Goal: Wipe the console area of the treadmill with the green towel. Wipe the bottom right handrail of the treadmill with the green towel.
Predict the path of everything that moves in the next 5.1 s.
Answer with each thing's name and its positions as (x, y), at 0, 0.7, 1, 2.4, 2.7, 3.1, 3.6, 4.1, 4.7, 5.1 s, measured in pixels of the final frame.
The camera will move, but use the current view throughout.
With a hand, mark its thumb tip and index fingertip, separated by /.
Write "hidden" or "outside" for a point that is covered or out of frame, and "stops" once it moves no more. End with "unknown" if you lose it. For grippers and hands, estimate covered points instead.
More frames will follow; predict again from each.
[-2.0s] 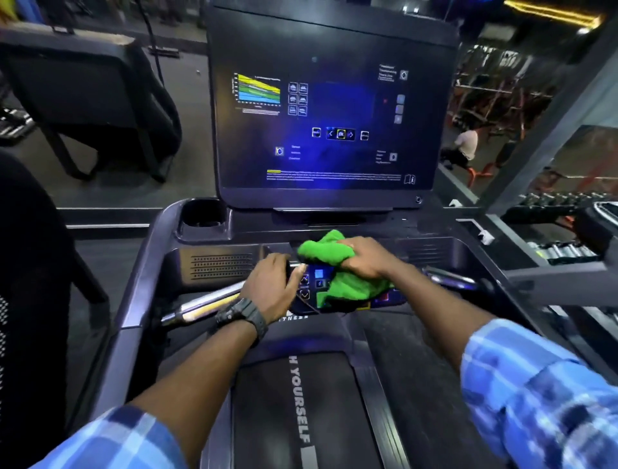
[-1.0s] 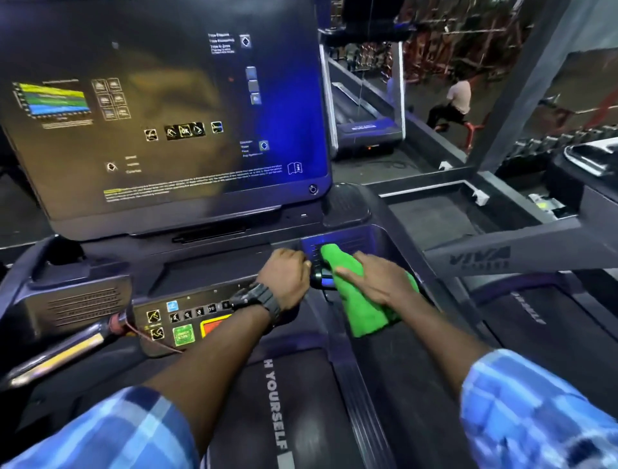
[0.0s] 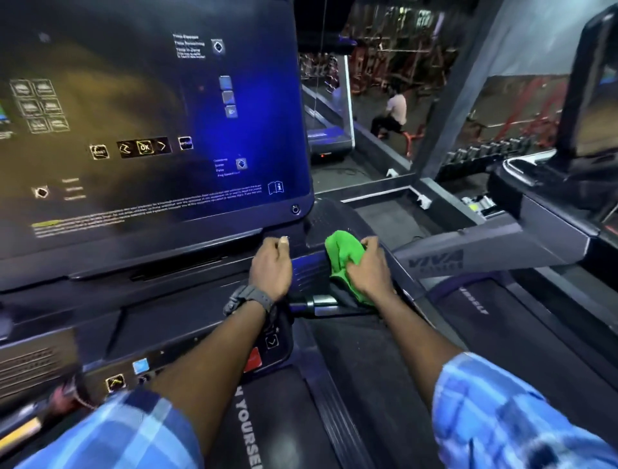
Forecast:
green towel: (348, 263) (325, 277) (317, 265) (331, 226) (365, 230) (432, 299) (445, 311) (453, 337) (502, 373) (545, 439)
left hand: (283, 238)/(285, 250) (279, 234)/(284, 253) (288, 236)/(290, 254) (306, 252)/(306, 247) (339, 274)/(323, 276) (369, 293)/(358, 291) (373, 306)/(363, 302) (417, 314)/(421, 295) (448, 319)/(436, 318) (442, 339)/(445, 320)
right hand: (347, 264)/(356, 248) (331, 277)/(314, 276) (311, 271)/(296, 257) (329, 242)/(322, 229) (367, 245)/(361, 233) (433, 302)/(426, 285) (452, 337)/(447, 310) (448, 363)/(440, 333) (488, 380)/(498, 360) (519, 456)/(533, 421)

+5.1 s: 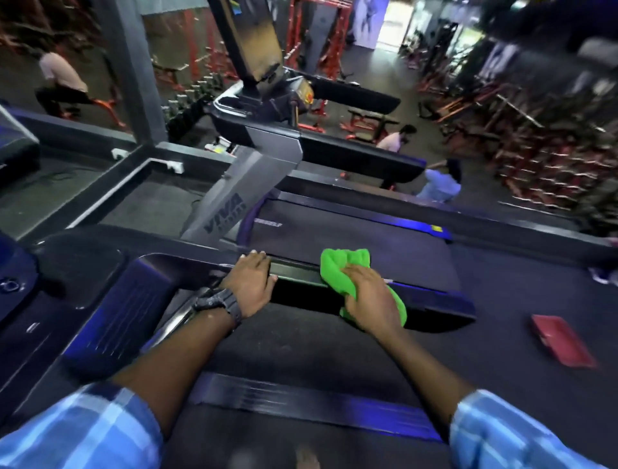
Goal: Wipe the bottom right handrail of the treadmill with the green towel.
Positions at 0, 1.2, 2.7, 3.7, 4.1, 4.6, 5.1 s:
green towel: (353, 279) (403, 308) (420, 301) (406, 317) (396, 331) (380, 319) (340, 300)
left hand: (273, 276)/(265, 260) (318, 296)/(309, 274) (367, 299)/(360, 287) (343, 307)/(344, 287) (334, 302)/(341, 286) (311, 292)/(318, 276) (259, 284)/(273, 268)
right hand: (351, 301)/(344, 275) (412, 334)/(392, 310) (411, 327)/(410, 298) (393, 337)/(405, 316) (390, 348)/(400, 329) (367, 330)/(381, 314) (323, 312)/(337, 297)

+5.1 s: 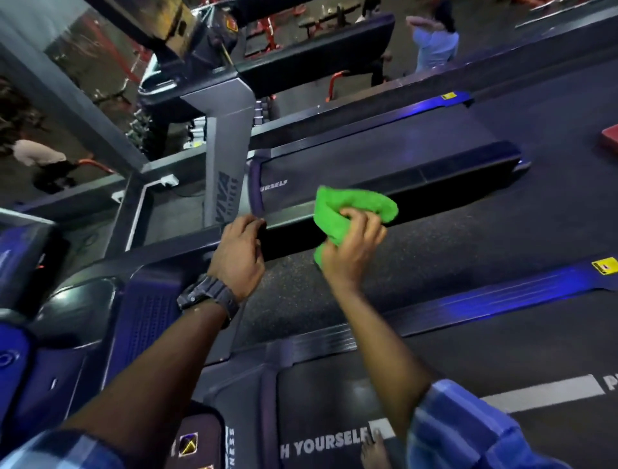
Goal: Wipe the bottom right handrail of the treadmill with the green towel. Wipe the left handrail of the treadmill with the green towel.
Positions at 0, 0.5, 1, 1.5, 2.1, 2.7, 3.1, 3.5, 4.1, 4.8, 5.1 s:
green towel: (346, 218) (267, 235) (271, 228) (311, 204) (494, 175) (532, 161) (532, 181) (520, 176) (489, 156) (474, 185) (434, 163)
left hand: (252, 244)/(260, 221) (216, 246)/(228, 231) (222, 241)/(225, 218) (276, 228)/(267, 224) (418, 206)/(401, 198) (518, 150)/(495, 160) (515, 150)/(496, 151) (516, 142)/(498, 148) (464, 141)/(451, 163) (463, 153)/(451, 157) (457, 139)/(446, 157)
right hand: (334, 239)/(341, 216) (267, 245)/(253, 226) (263, 234)/(246, 219) (301, 213)/(287, 194) (503, 191)/(474, 178) (531, 157)/(518, 132) (520, 166)/(509, 157) (509, 165)/(497, 167) (466, 148)/(450, 158) (466, 179)/(452, 181) (443, 162)/(429, 162)

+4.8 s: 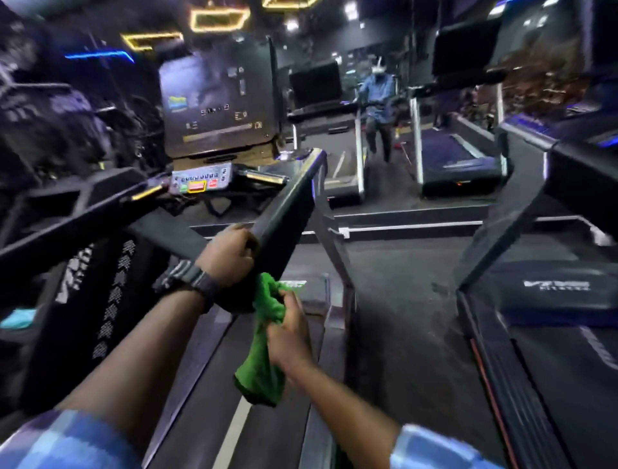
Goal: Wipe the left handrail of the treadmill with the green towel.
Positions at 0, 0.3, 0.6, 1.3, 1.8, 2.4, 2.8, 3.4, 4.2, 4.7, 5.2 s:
green towel: (263, 340) (275, 266) (286, 242) (307, 211) (306, 175) (310, 209) (288, 278) (264, 291) (259, 282) (239, 345) outside
left hand: (244, 256)/(253, 256) (254, 249)/(252, 248) (258, 245)/(256, 244) (287, 218)/(276, 217) (298, 198)/(287, 200) (283, 203)/(284, 206) (246, 236)/(258, 234) (208, 265)/(223, 251) (213, 272)/(225, 245) (227, 267)/(236, 266) (348, 183)/(333, 193)
right hand: (268, 326)/(264, 297) (270, 274)/(265, 247) (289, 248)/(281, 228) (309, 213)/(301, 202) (306, 181)/(297, 169) (313, 210)/(302, 198) (286, 280)/(280, 259) (264, 281)/(254, 260) (260, 269)/(257, 246) (242, 317)/(242, 292) (600, 265)/(575, 225)

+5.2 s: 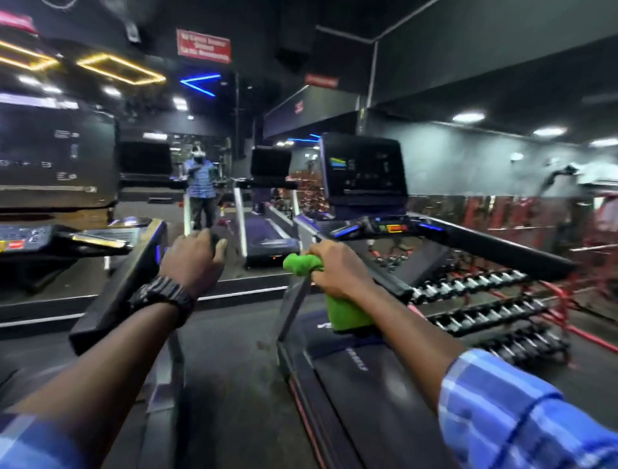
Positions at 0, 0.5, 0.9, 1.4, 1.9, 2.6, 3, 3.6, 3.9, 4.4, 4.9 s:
green towel: (336, 293) (550, 351) (495, 328) (403, 293) (398, 291) (394, 304) (388, 306) (406, 292) (405, 289) (408, 297) (389, 290)
left hand: (221, 242)/(210, 248) (451, 291)/(432, 291) (426, 284)/(418, 283) (381, 279)/(380, 272) (371, 279)/(380, 274) (371, 277)/(384, 270) (369, 278)/(383, 270) (363, 276)/(379, 274) (364, 267)/(379, 267) (353, 277)/(369, 263) (349, 279)/(360, 260)
right hand: (314, 272)/(309, 260) (526, 319)/(513, 302) (473, 304)/(464, 288) (395, 290)/(389, 276) (409, 303)/(390, 296) (416, 292)/(413, 288) (408, 300)/(397, 293) (398, 287)/(418, 276) (391, 299)/(381, 280) (393, 320)/(393, 316) (365, 291)/(363, 290)

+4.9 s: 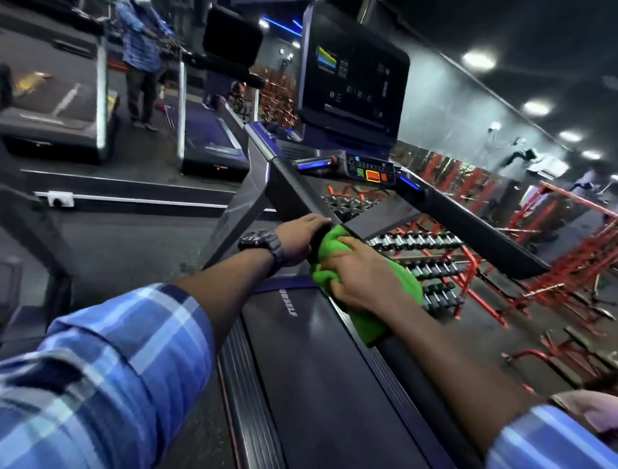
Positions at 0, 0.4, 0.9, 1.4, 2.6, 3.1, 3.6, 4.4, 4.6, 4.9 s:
green towel: (365, 282) (353, 276) (343, 252) (336, 243) (326, 242) (303, 240) (303, 234) (298, 186) (288, 176) (293, 189)
left hand: (307, 246)/(330, 221) (301, 245)/(316, 218) (284, 213)/(306, 207) (287, 206)/(307, 197) (293, 173)/(300, 179) (283, 164)/(290, 170) (279, 166)/(289, 170) (259, 158)/(273, 155) (259, 154)/(270, 154) (255, 153)/(271, 154)
right hand: (329, 278)/(325, 271) (338, 259)/(322, 237) (314, 254)/(307, 238) (309, 239)/(305, 220) (294, 249)/(293, 238) (279, 236)/(281, 237) (279, 234)/(283, 238) (284, 170)/(293, 164) (265, 173)/(271, 166) (272, 193)/(273, 186)

